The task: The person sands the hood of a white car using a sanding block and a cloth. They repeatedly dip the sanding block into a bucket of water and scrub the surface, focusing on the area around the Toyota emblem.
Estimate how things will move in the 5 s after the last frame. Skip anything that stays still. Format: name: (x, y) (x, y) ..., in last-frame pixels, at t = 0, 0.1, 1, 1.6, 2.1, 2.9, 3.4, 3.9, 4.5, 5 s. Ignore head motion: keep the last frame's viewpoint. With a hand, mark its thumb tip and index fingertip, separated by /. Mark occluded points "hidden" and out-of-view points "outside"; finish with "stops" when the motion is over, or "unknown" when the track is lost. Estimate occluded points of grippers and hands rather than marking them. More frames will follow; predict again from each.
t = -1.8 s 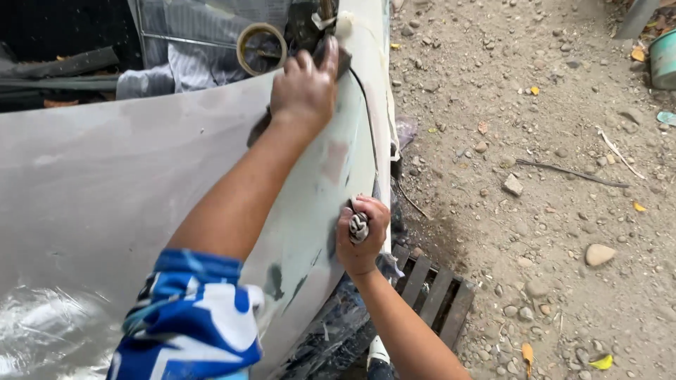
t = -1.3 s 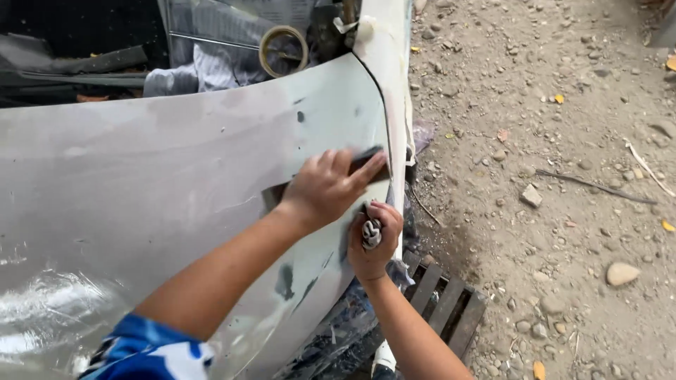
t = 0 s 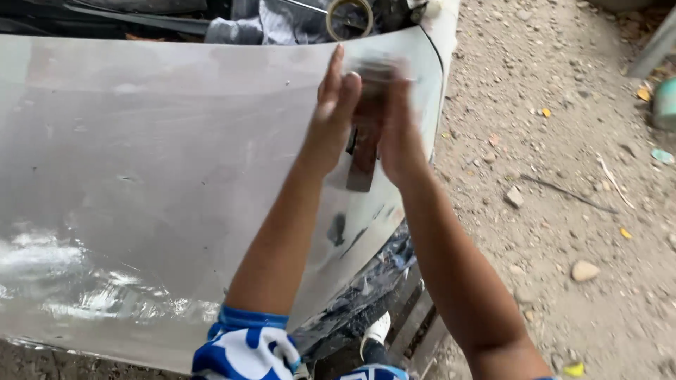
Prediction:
dark brown sanding block: (365, 139) (365, 139) (347, 166) (374, 98) (358, 132) (360, 138) (350, 153) (378, 105) (362, 109) (307, 186)
crumpled gray cloth: (375, 79) (306, 83) (259, 149) (260, 144) (258, 145) (260, 144) (257, 144) (259, 148) (253, 145) (252, 151)
left hand: (349, 78)/(332, 49) (318, 81)/(312, 65) (277, 153)/(258, 127) (275, 155)/(260, 126) (272, 153)/(254, 124) (274, 154)/(253, 126) (274, 153)/(251, 126) (274, 154)/(248, 127) (268, 154)/(242, 127) (268, 161)/(246, 132)
right hand: (404, 82)/(367, 67) (340, 99)/(338, 63) (351, 188)/(351, 152) (373, 112)/(388, 78) (361, 147)/(362, 117) (367, 157)/(362, 128) (356, 175)/(351, 143) (380, 125)/(385, 90) (366, 127)/(372, 91) (342, 161)/(323, 131)

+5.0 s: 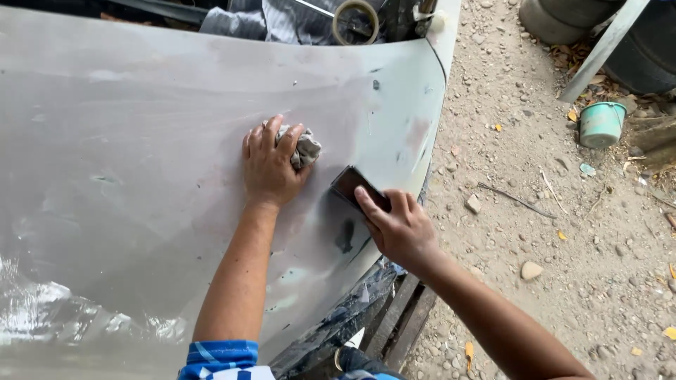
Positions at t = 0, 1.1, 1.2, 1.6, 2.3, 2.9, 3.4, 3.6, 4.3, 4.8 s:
dark brown sanding block: (367, 197) (399, 135) (341, 216) (415, 149) (437, 117) (362, 157) (313, 188) (361, 115) (340, 174) (348, 133)
crumpled gray cloth: (299, 146) (295, 150) (291, 145) (297, 151) (319, 142) (378, 94) (235, 202) (238, 206) (223, 207) (217, 202)
left hand: (312, 159)/(300, 125) (299, 157)/(291, 131) (301, 154)/(289, 129) (301, 153)/(292, 128) (311, 141)/(316, 131) (360, 92)/(364, 86) (240, 211)/(232, 186) (239, 213)/(231, 190) (235, 208)/(211, 187) (230, 198)/(205, 179)
right hand: (390, 174)/(384, 144) (399, 149)/(402, 119) (352, 214)/(331, 193) (411, 165)/(413, 132) (431, 136)/(440, 104) (367, 168)/(361, 147) (331, 188)/(316, 159) (356, 129)/(363, 93) (355, 184)/(334, 163) (331, 177)/(317, 145)

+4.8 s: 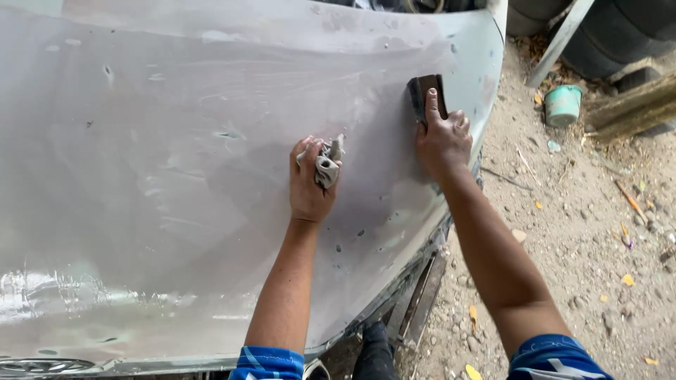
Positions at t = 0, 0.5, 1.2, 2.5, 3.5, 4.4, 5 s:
dark brown sanding block: (431, 109) (424, 114) (427, 151) (400, 130) (356, 116) (416, 192) (355, 161)
crumpled gray cloth: (326, 164) (332, 164) (329, 166) (290, 188) stops
left hand: (338, 161)/(319, 141) (344, 163)/(326, 141) (341, 164)/(322, 143) (297, 189)/(285, 170) (292, 183)/(276, 164) (295, 185)/(279, 177) (294, 190)/(280, 182)
right hand: (405, 149)/(399, 118) (411, 142)/(419, 103) (422, 162)/(430, 128) (399, 148)/(398, 116) (348, 144)/(337, 108) (410, 217)/(391, 198) (359, 185)/(334, 163)

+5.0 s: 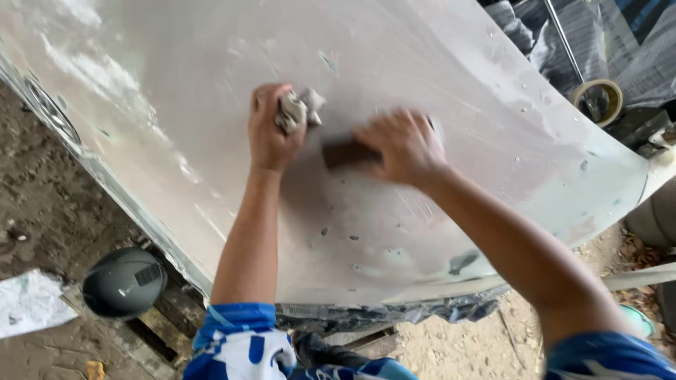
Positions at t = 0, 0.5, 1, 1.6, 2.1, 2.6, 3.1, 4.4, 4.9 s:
dark brown sanding block: (378, 146) (359, 113) (485, 186) (391, 211) (294, 182) (259, 163) (335, 218) (359, 209) (364, 148)
crumpled gray cloth: (297, 109) (279, 103) (368, 173) (425, 224) (400, 206) (498, 138) (521, 176) (511, 200) (513, 192)
left hand: (301, 116)/(292, 91) (287, 111)/(276, 86) (371, 171)/(371, 164) (422, 211)/(383, 167) (304, 176)/(275, 148) (280, 156)/(250, 130) (357, 226)/(353, 194) (374, 212)/(386, 176) (383, 147)/(394, 109)
right hand: (363, 170)/(358, 129) (348, 150)/(345, 108) (469, 203)/(493, 172) (438, 220)/(426, 188) (392, 204)/(390, 197) (501, 154)/(510, 140) (507, 183)/(529, 173) (515, 215)/(520, 204) (516, 210)/(522, 198)

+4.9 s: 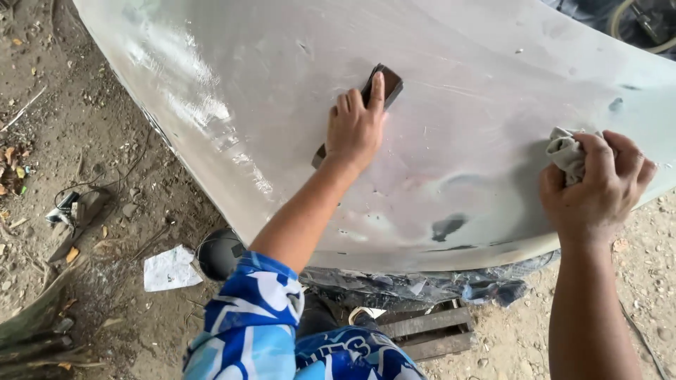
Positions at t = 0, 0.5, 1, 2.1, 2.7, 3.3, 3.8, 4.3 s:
dark brown sanding block: (359, 116) (377, 146) (402, 180) (427, 61) (504, 106) (411, 86) (438, 98) (461, 112)
crumpled gray cloth: (568, 153) (569, 154) (569, 154) (560, 151) (616, 157) outside outside outside
left hand: (383, 115)/(377, 73) (399, 143)/(401, 108) (426, 179)/(433, 144) (451, 25)/(427, 51) (561, 88)/(529, 76) (452, 96)/(458, 50) (470, 108)/(474, 61) (513, 106)/(498, 83)
right hand: (578, 177)/(581, 159) (578, 175)/(581, 157) (578, 175)/(582, 156) (551, 165)/(576, 136) (610, 158)/(641, 150) outside outside (675, 130)/outside

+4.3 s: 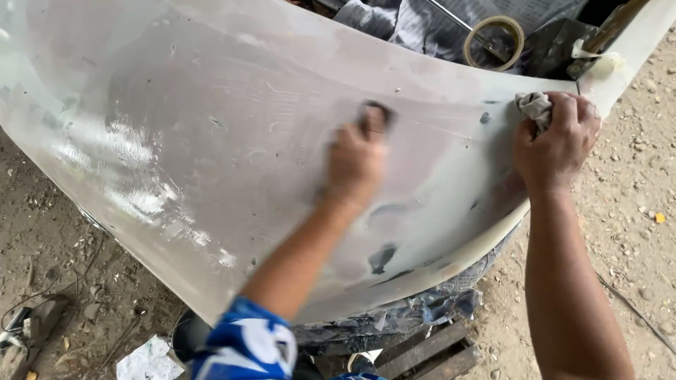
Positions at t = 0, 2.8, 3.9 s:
dark brown sanding block: (359, 148) (327, 111) (273, 120)
left hand: (397, 134)/(382, 116) (345, 78)/(322, 90) (304, 126)/(288, 91)
right hand: (537, 121)/(548, 101) (532, 115)/(540, 104) (538, 142)/(542, 125)

